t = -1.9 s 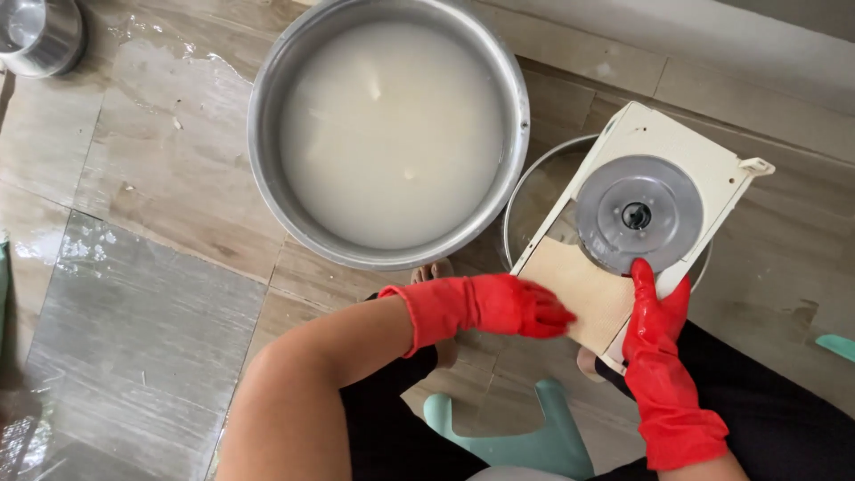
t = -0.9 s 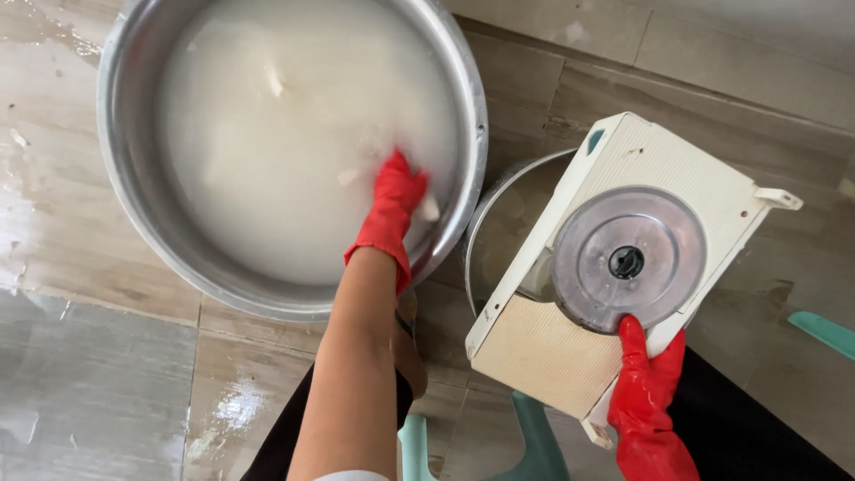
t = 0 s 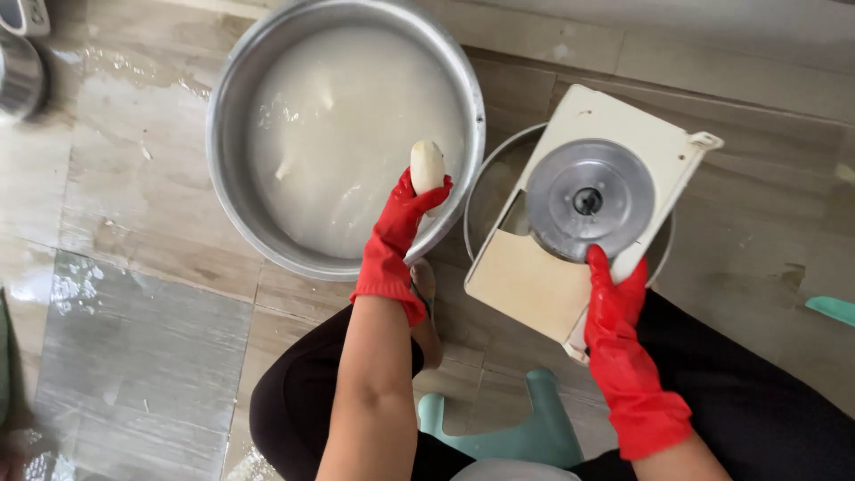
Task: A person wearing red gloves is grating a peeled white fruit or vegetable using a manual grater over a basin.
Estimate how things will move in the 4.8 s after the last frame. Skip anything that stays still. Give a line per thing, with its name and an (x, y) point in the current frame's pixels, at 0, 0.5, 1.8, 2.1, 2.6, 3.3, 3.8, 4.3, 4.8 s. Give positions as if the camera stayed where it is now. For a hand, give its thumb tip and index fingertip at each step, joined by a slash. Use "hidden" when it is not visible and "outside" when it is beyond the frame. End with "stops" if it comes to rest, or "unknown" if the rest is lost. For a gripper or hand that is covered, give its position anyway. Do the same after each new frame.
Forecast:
peeled white vegetable: (426, 168) (547, 258) (576, 273) (556, 309) (556, 304) (584, 257) (574, 273) (571, 280) (564, 293)
left hand: (453, 190)/(438, 169) (561, 277)/(523, 239) (577, 297)/(571, 250) (563, 326)/(560, 279) (561, 322)/(555, 275) (586, 284)/(578, 235) (578, 297)/(568, 248) (573, 303)/(564, 254) (567, 313)/(559, 265)
right hand: (588, 242)/(629, 238) (591, 244)/(626, 238) (597, 247)/(632, 236) (596, 247)/(633, 235) (595, 247)/(632, 236) (599, 245)/(631, 234) (605, 249)/(634, 236) (597, 246)/(629, 234) (594, 248)/(629, 236)

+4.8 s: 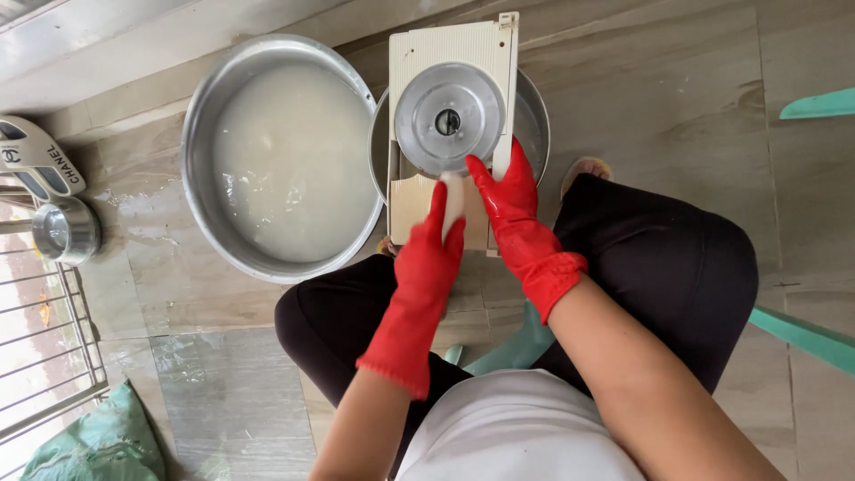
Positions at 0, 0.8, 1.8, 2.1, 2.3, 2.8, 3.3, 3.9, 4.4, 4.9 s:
peeled white vegetable: (452, 203) (454, 155) (451, 147) (454, 188) (452, 155) (455, 162) (450, 175) (446, 215) stops
left hand: (460, 219)/(438, 182) (464, 177)/(440, 140) (462, 170)/(437, 133) (465, 206)/(443, 169) (464, 173)/(440, 135) (465, 181)/(442, 142) (461, 192)/(439, 155) (457, 224)/(437, 189) stops

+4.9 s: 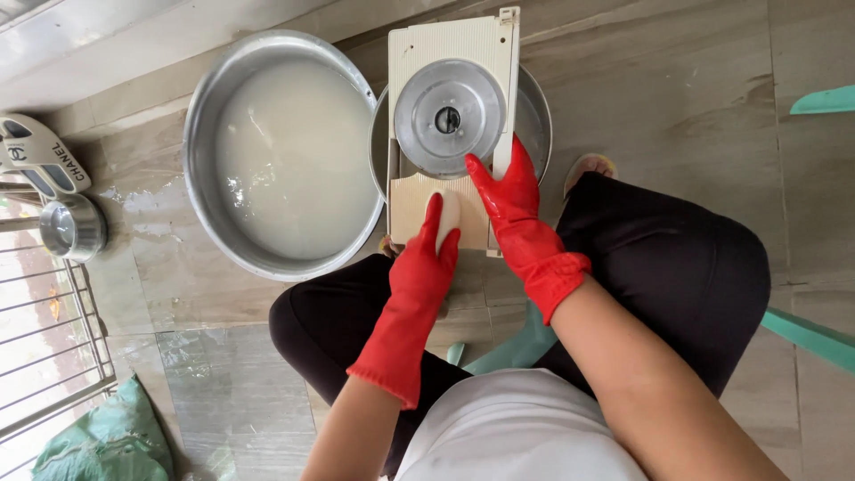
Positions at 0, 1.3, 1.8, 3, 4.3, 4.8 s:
cream slicer with round metal blade: (450, 132) (439, 147) (439, 147) (439, 147) (445, 133) (446, 133)
peeled white vegetable: (446, 216) (384, 249) (387, 264) (433, 219) (445, 184) (442, 184)
thin white vegetable slice: hidden (441, 233) (498, 188) hidden hidden hidden
left hand: (457, 226)/(436, 190) (381, 244)/(371, 233) (383, 259)/(405, 236) (438, 238)/(417, 204) (451, 203)/(432, 179) (447, 202)/(430, 179)
right hand: (460, 152)/(505, 122) (444, 241)/(430, 209) (470, 191)/(468, 165) (469, 149)/(522, 109) (462, 150)/(515, 122) (462, 154)/(516, 121)

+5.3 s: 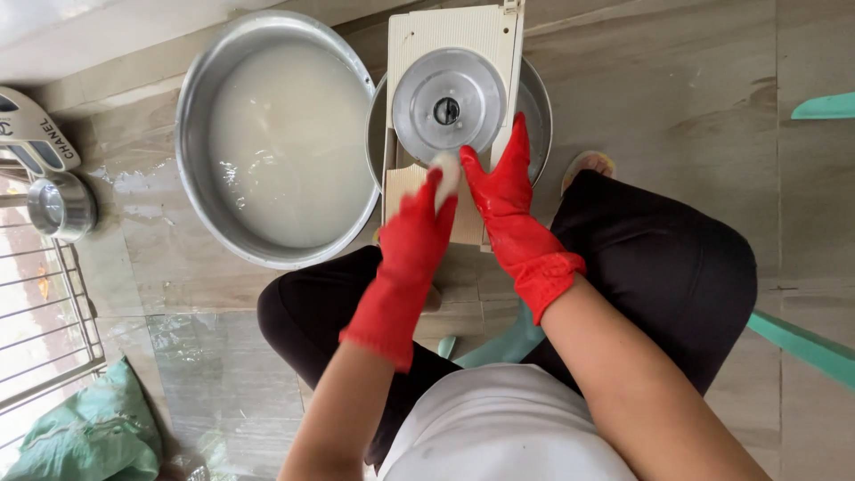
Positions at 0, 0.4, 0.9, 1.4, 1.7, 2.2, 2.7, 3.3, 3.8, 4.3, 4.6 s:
peeled white vegetable: (445, 176) (442, 137) (441, 142) (441, 144) (445, 160) (445, 153) (444, 136) (441, 131) (444, 142) stops
left hand: (450, 196)/(433, 171) (450, 163)/(430, 140) (447, 164)/(430, 143) (447, 162)/(430, 141) (452, 176)/(436, 156) (451, 171)/(435, 152) (451, 160)/(433, 144) (448, 148)/(432, 132) (451, 159)/(434, 142) stops

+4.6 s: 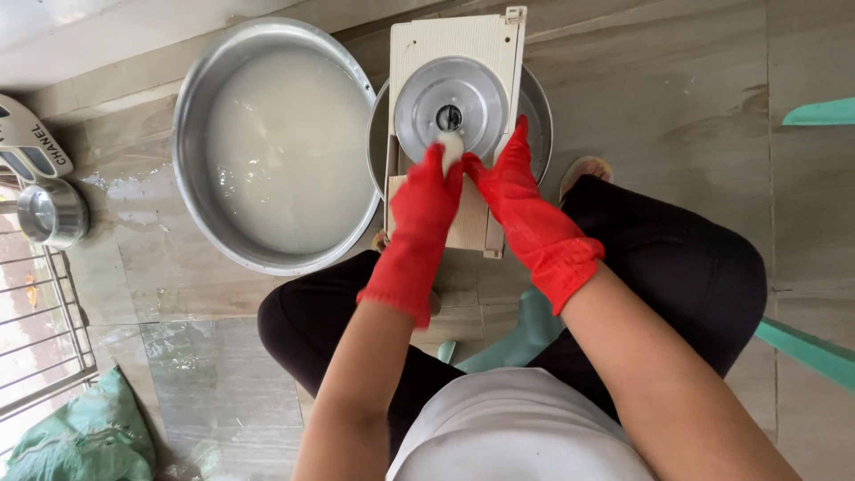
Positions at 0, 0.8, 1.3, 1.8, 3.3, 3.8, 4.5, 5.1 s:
peeled white vegetable: (450, 151) (445, 200) (448, 197) (449, 201) (451, 186) (448, 138) (447, 194) (449, 173)
left hand: (456, 166)/(439, 151) (450, 209)/(435, 191) (452, 204)/(437, 188) (451, 209)/(437, 193) (456, 194)/(441, 185) (452, 155)/(438, 143) (454, 200)/(442, 200) (457, 184)/(442, 185)

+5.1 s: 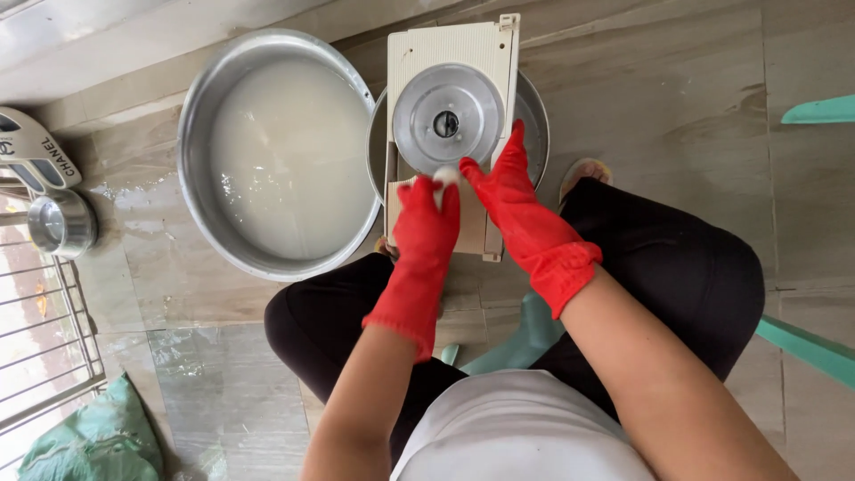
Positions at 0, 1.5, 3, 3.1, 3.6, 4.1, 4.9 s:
peeled white vegetable: (445, 180) (445, 169) (447, 141) (444, 130) (445, 136) (446, 139) (444, 159)
left hand: (453, 191)/(438, 192) (454, 173)/(438, 178) (453, 152)/(439, 159) (450, 139)/(436, 146) (452, 143)/(440, 151) (452, 148)/(440, 156) (453, 158)/(439, 170)

